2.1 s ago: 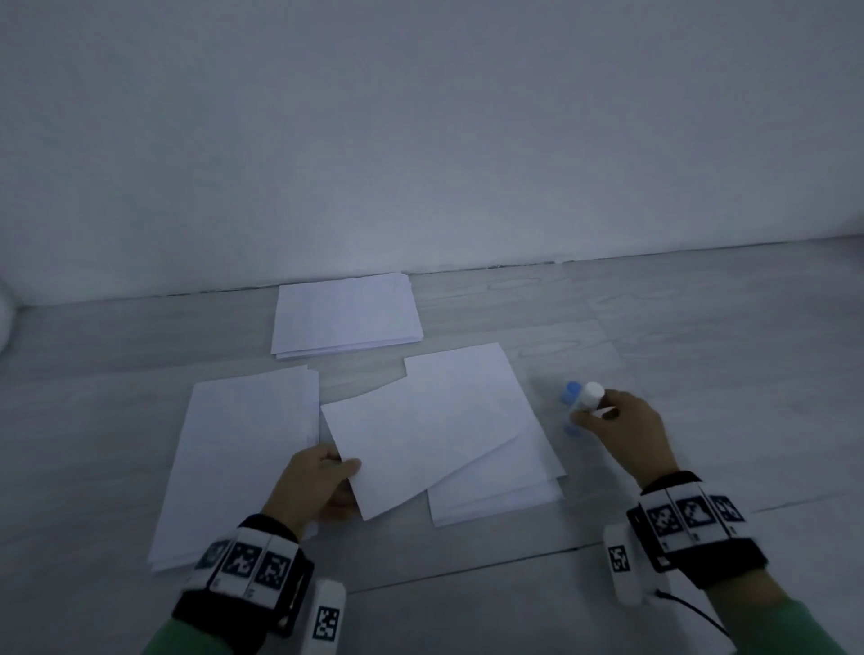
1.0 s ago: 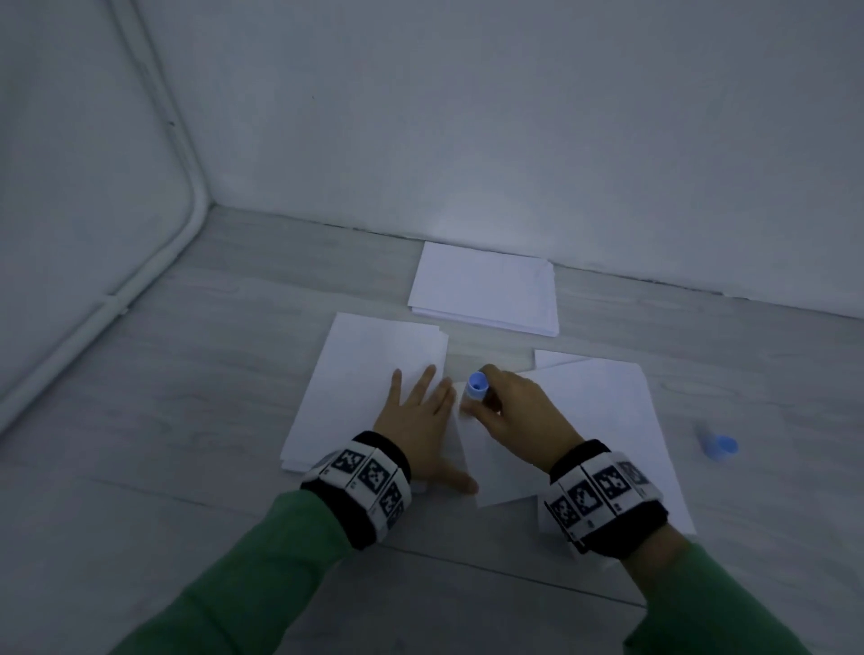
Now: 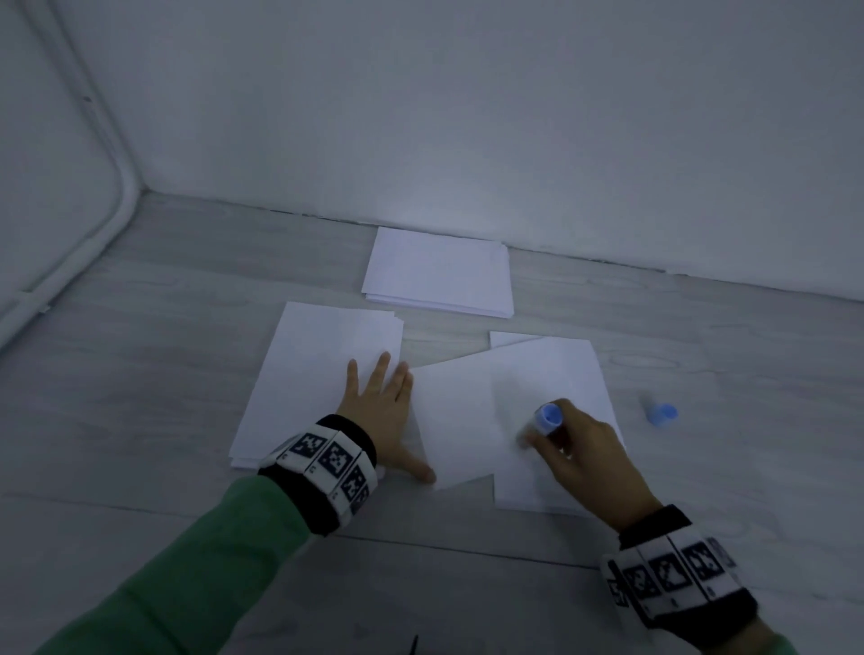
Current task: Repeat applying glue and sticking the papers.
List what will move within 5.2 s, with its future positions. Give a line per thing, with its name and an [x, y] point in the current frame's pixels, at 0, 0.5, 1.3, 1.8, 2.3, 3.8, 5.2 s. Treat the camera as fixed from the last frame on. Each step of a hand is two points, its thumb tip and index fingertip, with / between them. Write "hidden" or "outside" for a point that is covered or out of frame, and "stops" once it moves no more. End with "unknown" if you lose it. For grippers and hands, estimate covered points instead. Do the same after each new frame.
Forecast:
glue stick: [543, 423] [585, 361] [500, 339] [565, 328] [586, 327] [694, 405] [706, 442]
left hand: [435, 477]/[407, 369] [435, 477]/[406, 369] [436, 475]/[407, 366] [435, 473]/[409, 364] [536, 402]/[540, 371] [545, 432]/[550, 386] [472, 431]/[482, 383]
right hand: [528, 435]/[535, 434] [572, 367]/[579, 374] [494, 349]/[507, 350] [559, 336]/[570, 338] [569, 341]/[576, 338] [672, 424]/[681, 402] [624, 439]/[667, 397]

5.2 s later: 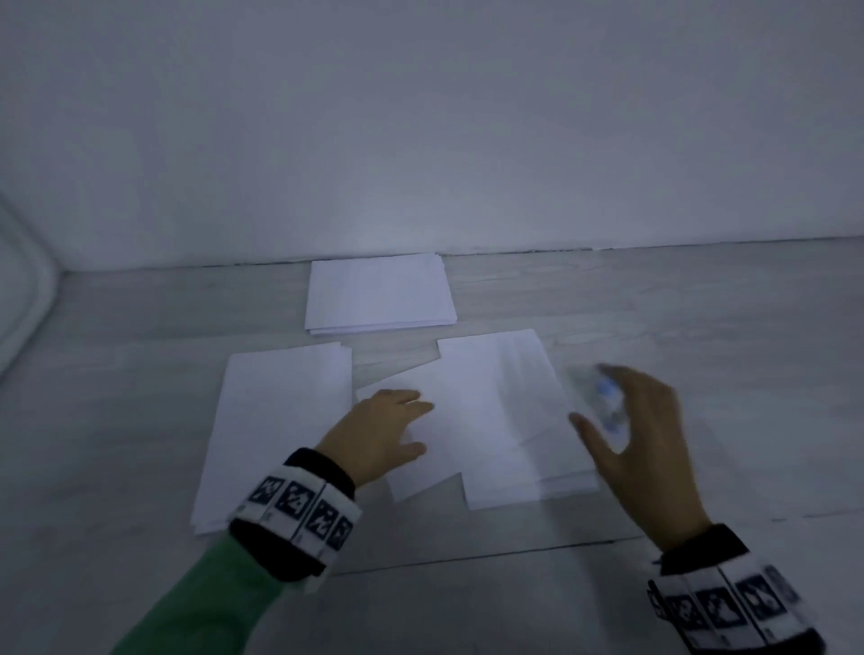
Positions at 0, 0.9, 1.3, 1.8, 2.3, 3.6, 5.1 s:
white paper sheet: [277, 424] [287, 425] [280, 369] [433, 383] [459, 404] [463, 413] [463, 409]
left hand: [433, 442]/[436, 393] [319, 474]/[332, 452] [269, 346]/[258, 376] [355, 373]/[355, 372] [375, 395]/[366, 399] [399, 399]/[374, 375] [433, 476]/[414, 377]
right hand: [568, 417]/[597, 369] [432, 447]/[399, 419] [402, 405]/[430, 333] [496, 367]/[489, 373] [523, 383]/[530, 387] [489, 399]/[500, 346] [510, 390]/[517, 387]

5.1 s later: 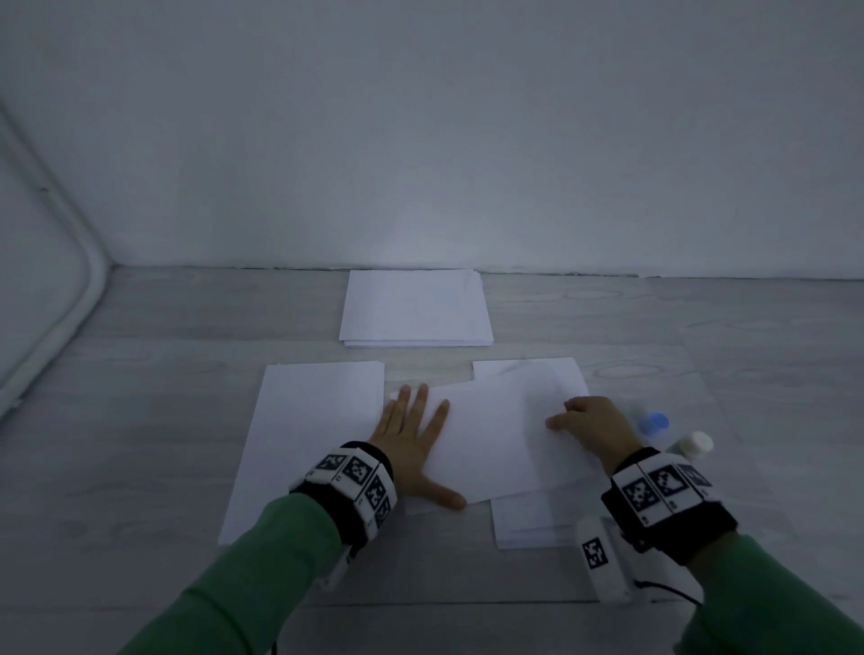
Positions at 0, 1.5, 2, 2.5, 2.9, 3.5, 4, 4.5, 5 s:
glue stick: [689, 448] [689, 448] [689, 448] [689, 448] [689, 448] [689, 448] [689, 448] [679, 431] [669, 414]
white paper sheet: [494, 438] [416, 306] stops
white paper sheet: [543, 513] [543, 513] [543, 513] [548, 442] [556, 428] [551, 432] [551, 406] [501, 454] [493, 448]
left hand: [460, 507]/[445, 399] [445, 392]/[439, 363] [514, 532]/[527, 451] [523, 475]/[523, 449] [526, 439]/[507, 446] [526, 473]/[494, 459] [528, 429]/[514, 420] [427, 446]/[417, 457] [420, 447]/[396, 397]
right hand: [545, 421]/[551, 418] [500, 366]/[507, 345] [523, 518]/[526, 443] [541, 510]/[530, 450] [555, 458]/[546, 459] [544, 482]/[530, 457] [525, 449]/[512, 431] [637, 445]/[701, 397] [648, 433]/[660, 435]

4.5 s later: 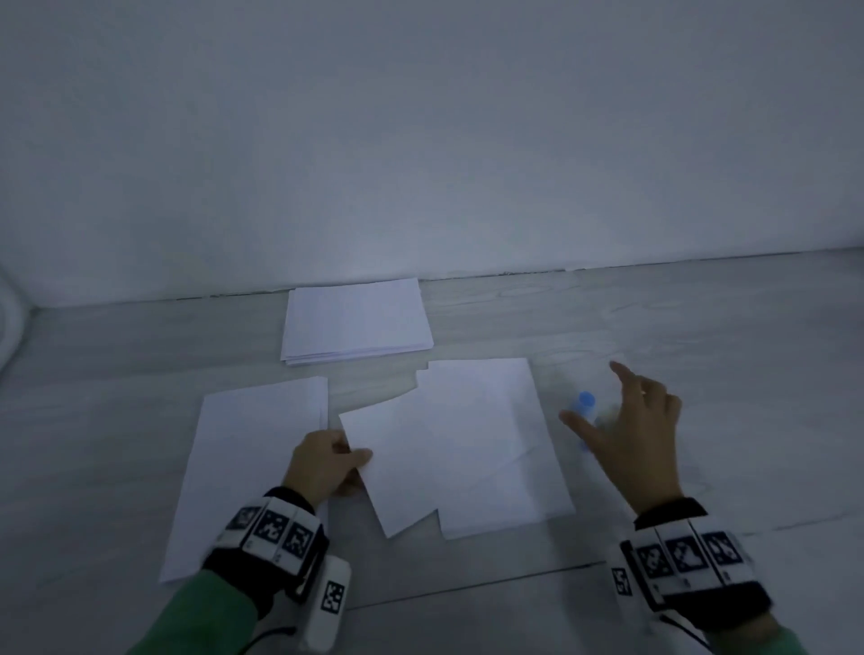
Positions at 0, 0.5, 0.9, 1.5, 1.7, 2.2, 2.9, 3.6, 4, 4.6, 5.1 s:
glue stick: [593, 408] [584, 390] [392, 400] [360, 438] [377, 471] [411, 482] [518, 403] [392, 387] [444, 366] [517, 338] [493, 361]
left hand: [371, 452]/[362, 463] [363, 453]/[337, 408] [385, 506]/[345, 420] [390, 520]/[349, 420] [390, 522]/[345, 420] [390, 523]/[347, 422] [391, 522]/[346, 423] [391, 520]/[346, 419] [392, 521]/[347, 419] [404, 470]/[352, 424] [490, 471]/[483, 402]
right hand: [561, 423]/[612, 371] [571, 410]/[581, 411] [385, 407]/[403, 403] [353, 450]/[372, 444] [370, 484]/[384, 475] [402, 496]/[414, 489] [508, 411]/[521, 411] [386, 392]/[400, 388] [438, 370]/[452, 369] [511, 340]/[521, 345] [484, 369]/[496, 368]

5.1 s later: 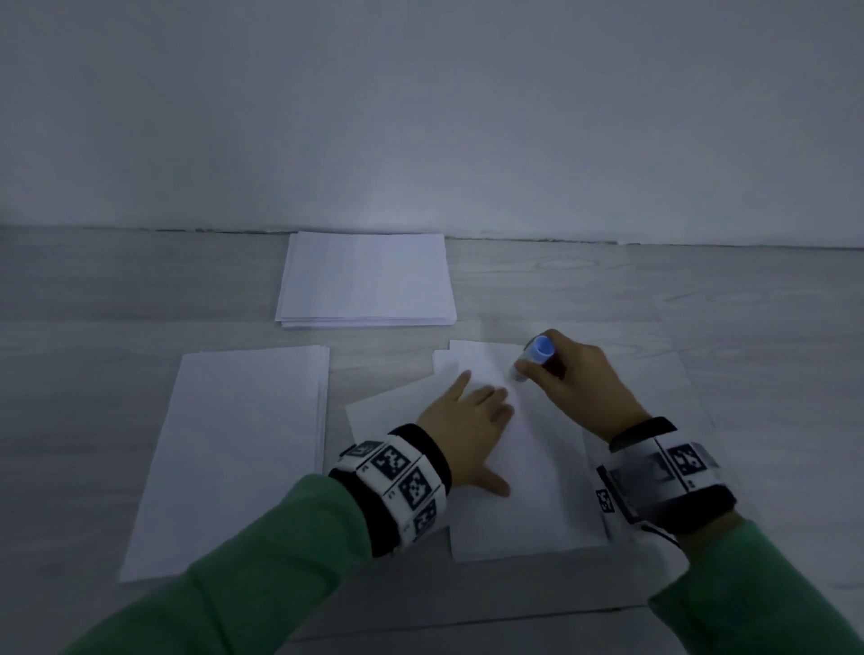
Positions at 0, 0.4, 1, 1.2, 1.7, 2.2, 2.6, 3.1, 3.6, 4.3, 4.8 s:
glue stick: [533, 357] [561, 401] [656, 440] [660, 449] stops
white paper sheet: [456, 448] [456, 448] [456, 448] [456, 448] [456, 448] [446, 463] [430, 482] [403, 596] [403, 596] [403, 596] hidden
white paper sheet: [234, 448] [234, 448] [234, 448] [234, 448] [234, 448] [234, 448] [234, 448] [237, 451] [317, 389] [446, 420] [447, 431]
left hand: [513, 484]/[511, 397] [515, 486]/[510, 396] [520, 464]/[510, 402] [511, 451]/[502, 395] [392, 459]/[391, 394] [296, 557]/[312, 474] [295, 542]/[311, 480] [279, 507]/[251, 520] [147, 285]/[139, 289] [353, 409]/[347, 416] [352, 415]/[341, 425]
right hand: [520, 361]/[533, 361] [548, 410]/[558, 409] [642, 452]/[638, 422] [631, 458]/[656, 444] [636, 458]/[708, 398] [439, 478]/[393, 444] [413, 472]/[376, 432] [409, 475]/[374, 433] [436, 374]/[419, 348] [541, 409]/[544, 421] [534, 419]/[544, 430]

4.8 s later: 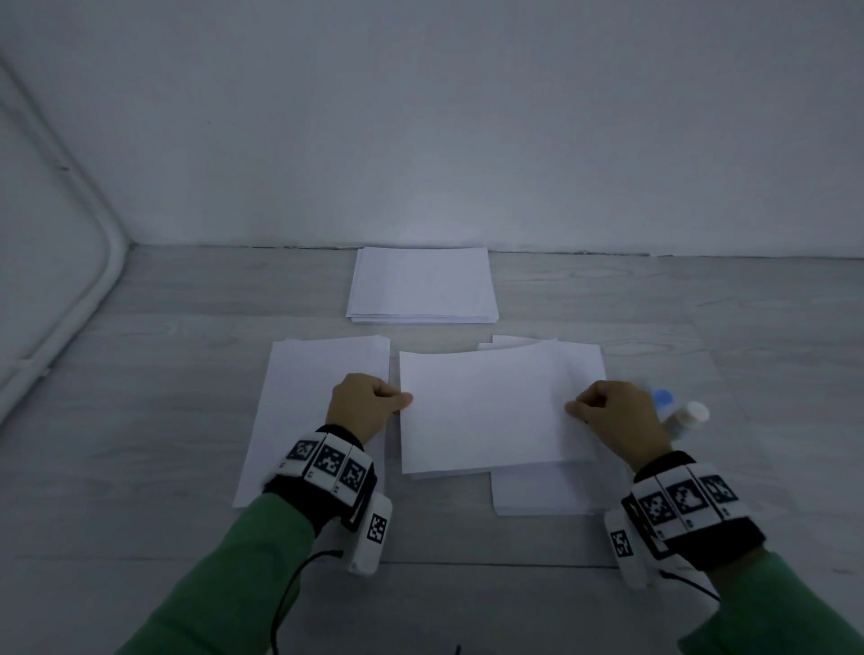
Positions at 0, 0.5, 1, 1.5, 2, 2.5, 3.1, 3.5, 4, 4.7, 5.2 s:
white paper sheet: [490, 408] [492, 412] [492, 417] [492, 417] [492, 417] [497, 415] [474, 314] [428, 269] [422, 285] stops
left hand: [410, 392]/[400, 401] [412, 398]/[401, 403] [428, 398]/[399, 381] [479, 459]/[471, 377] [482, 460]/[475, 380] [481, 460]/[474, 380] [397, 313]/[405, 327] [362, 263]/[357, 265] [367, 281]/[349, 271] [441, 351]/[438, 328] [495, 412]/[501, 412]
right hand: [568, 402]/[578, 411] [567, 405]/[578, 413] [547, 406]/[564, 371] [486, 436]/[507, 370] [571, 380]/[580, 361] [554, 397]/[568, 398] [550, 313]/[547, 316] [495, 272]/[497, 271] [481, 284]/[495, 277] [504, 368]/[505, 343] [536, 456]/[532, 414]

